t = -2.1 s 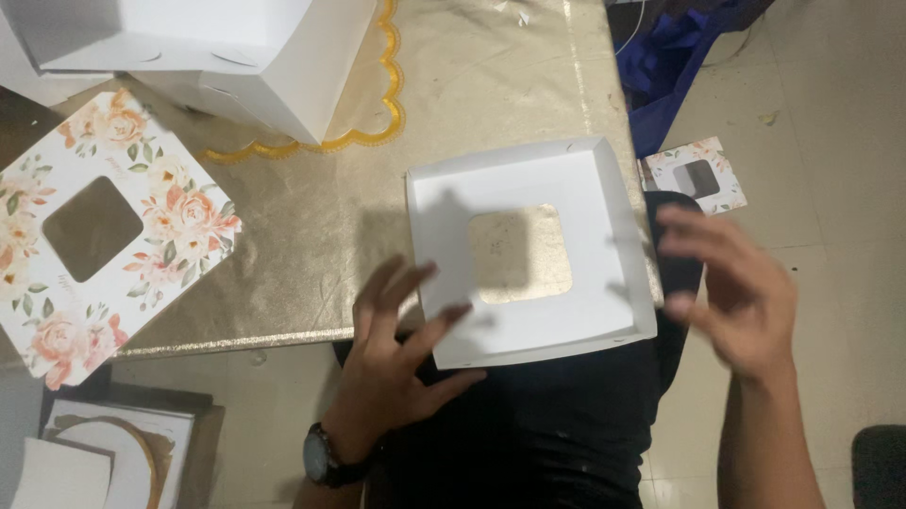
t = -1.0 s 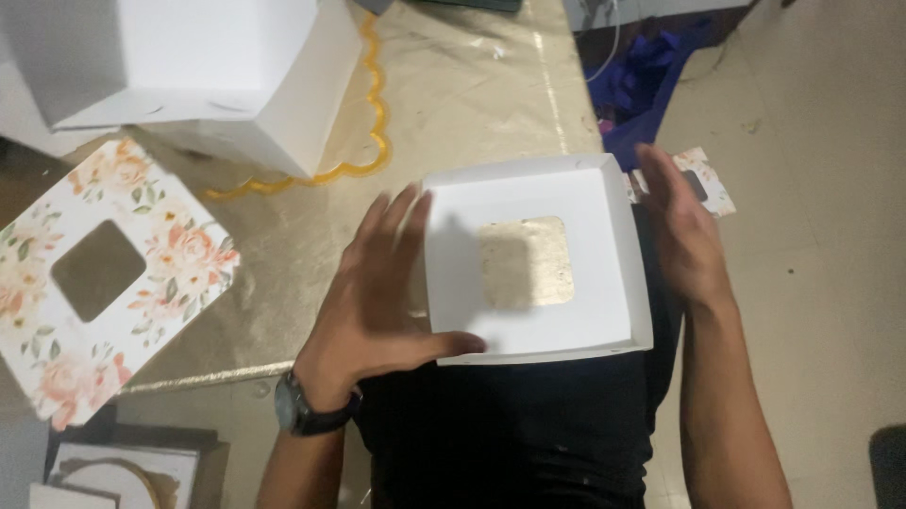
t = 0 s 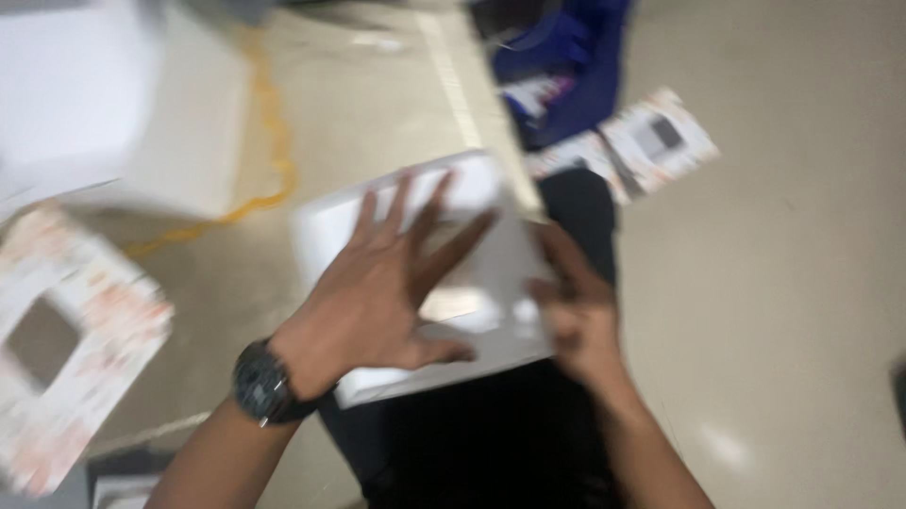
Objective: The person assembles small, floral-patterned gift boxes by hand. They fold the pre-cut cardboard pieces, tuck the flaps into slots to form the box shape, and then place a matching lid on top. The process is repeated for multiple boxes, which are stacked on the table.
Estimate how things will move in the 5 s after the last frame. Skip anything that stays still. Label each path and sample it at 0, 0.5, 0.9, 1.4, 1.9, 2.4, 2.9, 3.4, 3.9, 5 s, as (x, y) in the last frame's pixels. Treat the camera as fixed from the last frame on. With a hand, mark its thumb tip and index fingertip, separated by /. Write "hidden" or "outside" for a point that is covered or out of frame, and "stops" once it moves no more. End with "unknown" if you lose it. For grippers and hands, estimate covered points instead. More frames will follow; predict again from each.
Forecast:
floral box lid with window: (425, 280) (536, 211) (621, 204) (668, 133) outside (341, 92) (367, 119) (396, 113) (429, 131) (377, 180)
white cardboard box base: (99, 99) (16, 27) outside (355, 193) (387, 182) (426, 207) (422, 214) (377, 215) (429, 198) (399, 223)
left hand: (472, 357)/(493, 200) outside outside (116, 89)/(118, 50) (281, 296)/(194, 175) (374, 315)/(250, 221) (383, 318)/(250, 223) (189, 237)/(199, 141) (252, 200)/(231, 134) (174, 79)/(230, 164)
right hand: (537, 280)/(546, 224) (629, 253)/(607, 226) (673, 250)/(670, 190) (730, 251)/(723, 197) (727, 144)/(757, 65) (476, 197)/(351, 93) (490, 272)/(386, 239) (529, 177)/(529, 1) (544, 116)/(525, 41) (453, 78)/(448, 44)

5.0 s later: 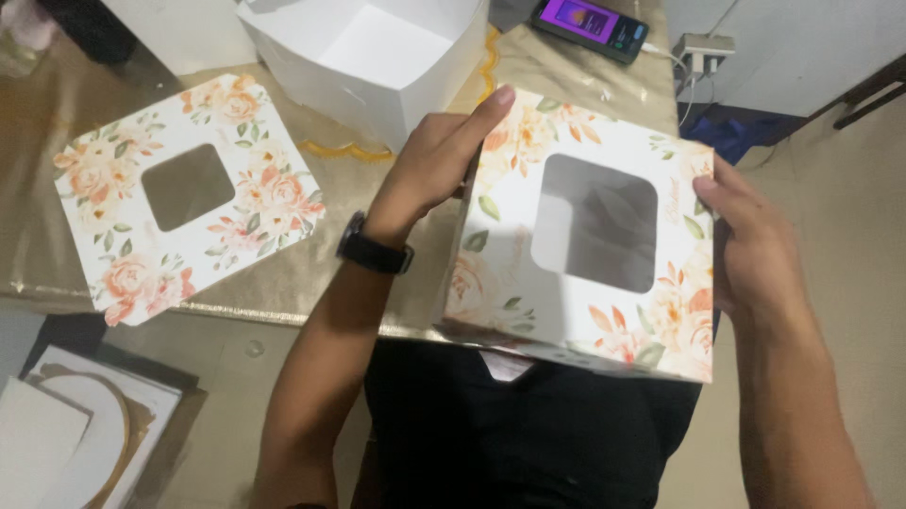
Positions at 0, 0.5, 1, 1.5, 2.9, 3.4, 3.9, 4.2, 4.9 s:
floral box lid with window: (592, 229) (651, 184) (640, 217) (643, 207) (641, 181) (649, 190) (696, 183) (658, 195) (514, 234)
white cardboard box base: (573, 269) (573, 259) (577, 267) (583, 253) (614, 291) (614, 291) (614, 291) (613, 288) (507, 277)
left hand: (503, 93)/(475, 165) (517, 187)/(497, 130) (564, 350)/(493, 205) (470, 247)/(484, 176) (533, 147)/(507, 122) (504, 193)/(505, 133) (517, 173)/(512, 114) (505, 186)/(518, 145) (391, 240)/(416, 238)
right hand: (705, 181)/(691, 152) (728, 135)/(719, 113) (627, 339)/(581, 132) (802, 301)/(734, 234) (788, 236)/(798, 190) (802, 259)/(796, 210) (856, 244)/(822, 204) (796, 273)/(773, 225) (643, 316)/(639, 251)

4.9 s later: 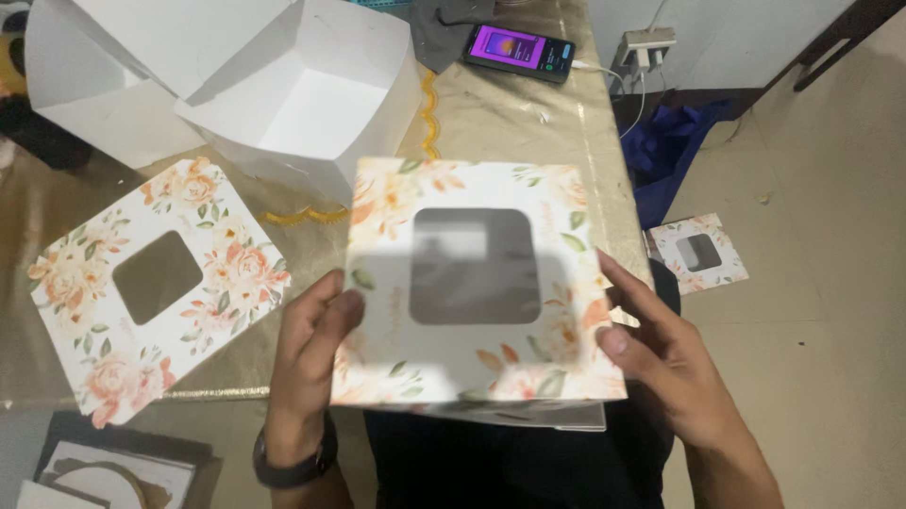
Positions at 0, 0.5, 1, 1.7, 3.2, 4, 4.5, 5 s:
floral box lid with window: (474, 271) (470, 288) (483, 298) (473, 280) (487, 286) (491, 285) (508, 231) (514, 214)
white cardboard box base: (478, 311) (469, 310) (480, 316) (471, 299) (487, 307) (489, 306) (518, 287) (533, 296)
left hand: (354, 299)/(382, 290) (289, 356)/(347, 336) (300, 350)/(356, 328) (295, 333)/(346, 307) (313, 336)/(349, 306) (317, 344)/(351, 304) (416, 361)/(381, 261) (435, 381)/(413, 224)
right hand: (609, 334)/(602, 266) (516, 117)/(546, 32) (510, 118)/(537, 49) (513, 111)/(546, 33) (533, 57)/outside (517, 84)/outside (684, 310)/(614, 184) (638, 303)/(626, 233)

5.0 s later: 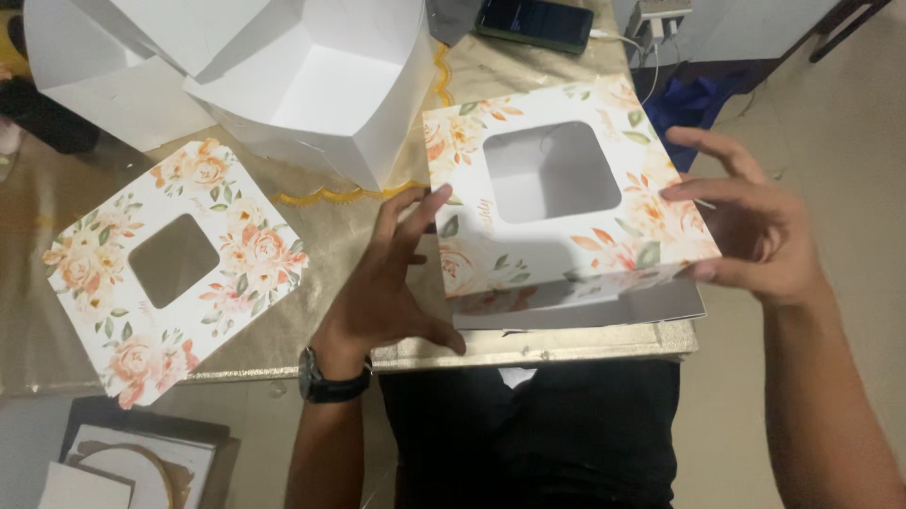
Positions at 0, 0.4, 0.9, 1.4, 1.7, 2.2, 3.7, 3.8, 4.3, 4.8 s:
floral box lid with window: (555, 181) (573, 187) (597, 201) (610, 191) (625, 170) (629, 117) (596, 107) (594, 106) (593, 115) (600, 125)
white cardboard box base: (569, 269) (576, 273) (581, 268) (588, 260) (599, 236) (622, 212) (573, 227) (571, 230) (573, 232) (571, 246)
left hand: (469, 357)/(445, 193) (522, 326)/(477, 231) (518, 312)/(486, 231) (508, 353)/(492, 217) (533, 335)/(511, 187) (633, 288)/(641, 206) (508, 206)/(459, 163) (510, 208)/(464, 169) (494, 192)/(474, 173) (501, 202)/(497, 178)
right hand: (687, 274)/(676, 199) (728, 271)/(721, 216) (710, 375)/(732, 274) (700, 361)/(725, 273) (649, 343)/(744, 224) (652, 234)/(761, 85) (621, 224)/(620, 113) (618, 224)/(615, 106) (629, 227)/(600, 143) (643, 206)/(611, 150)

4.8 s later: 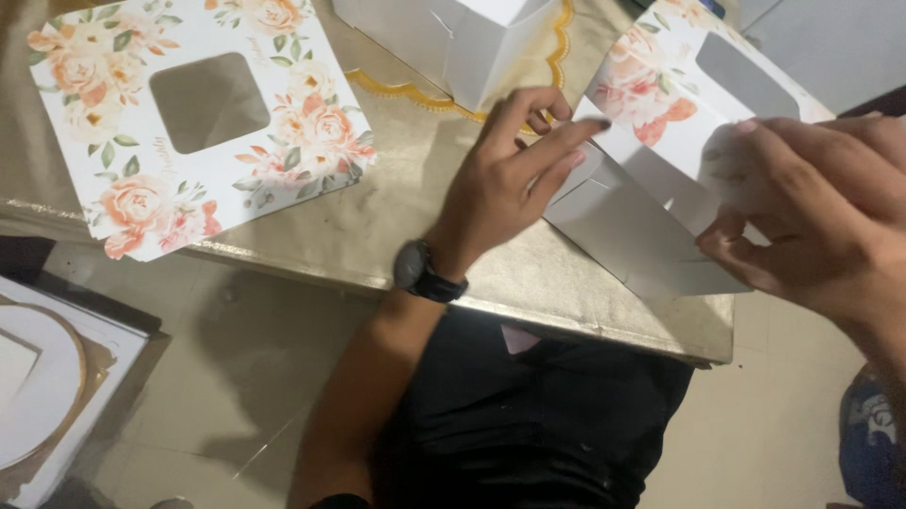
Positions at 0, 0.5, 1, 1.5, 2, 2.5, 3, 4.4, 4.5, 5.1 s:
floral box lid with window: (729, 99) (723, 126) (725, 133) (724, 133) (717, 127) (727, 110) (740, 126) (814, 130) (817, 131) (756, 141)
white cardboard box base: (648, 219) (633, 222) (636, 234) (660, 236) (663, 215) (679, 178) (684, 211) (756, 212) (759, 210) (702, 213)
left hand: (584, 156)/(594, 127) (572, 170)/(555, 108) (582, 191)/(597, 94) (569, 175)/(594, 103) (562, 169)/(576, 98) (584, 193)/(586, 102) (550, 172)/(594, 115) (631, 213)/(684, 142) (638, 215)/(689, 146) (669, 100)/(653, 5)
right hand: (731, 197)/(740, 126) (678, 231)/(699, 196) (693, 260)/(696, 217) (727, 296)/(763, 228) (720, 298)/(771, 216) (715, 275)/(779, 211) (748, 276)/(799, 225) (677, 194)/(720, 150) (677, 197)/(716, 153) (821, 181)/(890, 115)

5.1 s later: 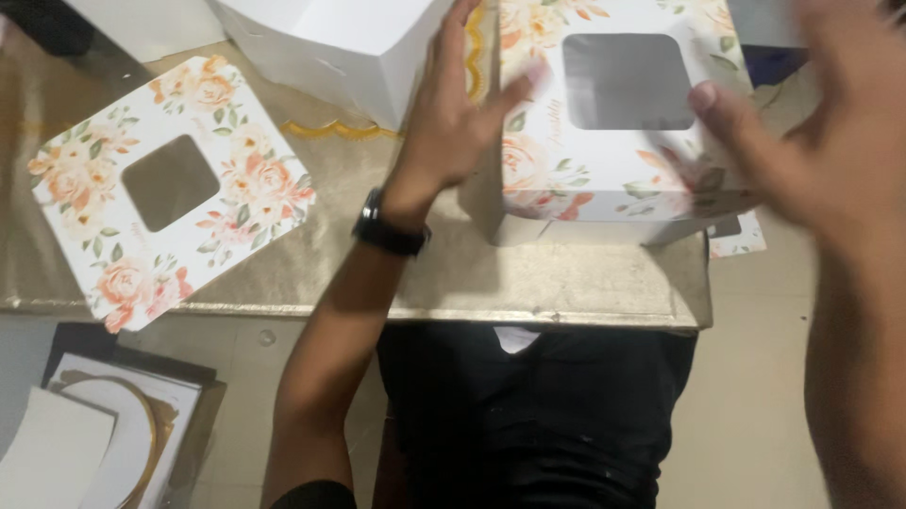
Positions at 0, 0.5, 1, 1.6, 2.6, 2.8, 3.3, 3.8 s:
floral box lid with window: (627, 92) (618, 104) (590, 111) (572, 122) (646, 124) (643, 126) (600, 127) (586, 118)
white cardboard box base: (602, 177) (590, 185) (575, 181) (565, 175) (585, 245) (580, 242) (586, 187) (578, 166)
left hand: (527, 81)/outside (495, 151)/(465, 106) (521, 211)/(441, 122) (507, 238)/(402, 127) (568, 293)/(581, 195) (656, 287)/(693, 213) (602, 254)/(579, 153) (478, 204)/(511, 178)
right hand: (687, 118)/(726, 34) (733, 115)/(747, 81) (729, 102)/(726, 79) (702, 136)/(668, 124) (825, 115)/(766, 150) (799, 117)/(759, 159) (742, 163)/(710, 125) (721, 148)/(746, 72)

